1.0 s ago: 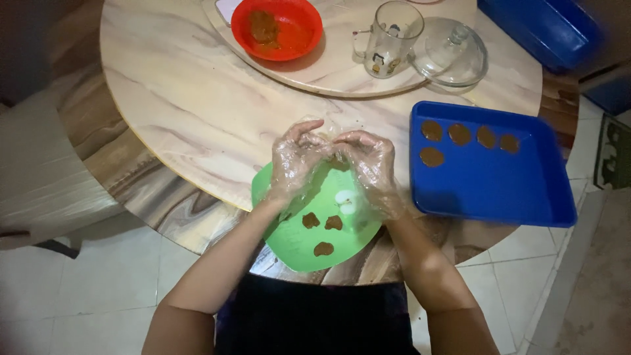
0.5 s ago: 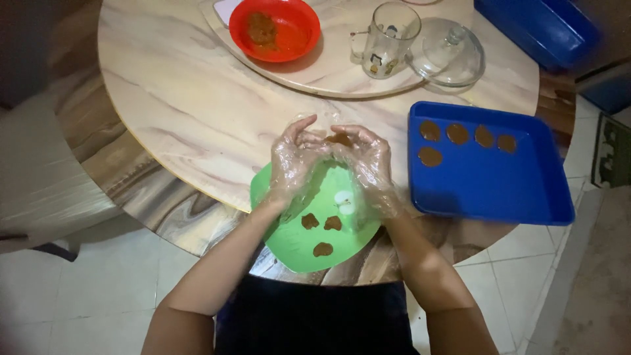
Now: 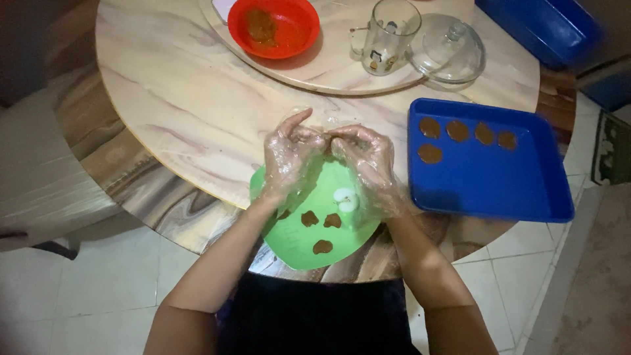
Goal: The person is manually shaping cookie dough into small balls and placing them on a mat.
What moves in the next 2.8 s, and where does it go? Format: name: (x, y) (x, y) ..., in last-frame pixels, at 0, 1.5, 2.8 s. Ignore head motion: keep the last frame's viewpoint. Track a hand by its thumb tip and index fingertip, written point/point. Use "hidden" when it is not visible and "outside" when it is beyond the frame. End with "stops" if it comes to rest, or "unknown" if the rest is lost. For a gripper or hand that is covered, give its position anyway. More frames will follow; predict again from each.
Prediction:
small piece of brown cookie dough: (329, 144) (321, 159) (307, 161)
left hand: (325, 141)/(311, 109) (289, 120)/(329, 123) (277, 120)/(328, 121)
right hand: (327, 142)/(330, 130) (309, 165)/(316, 151) (311, 163)/(308, 148)

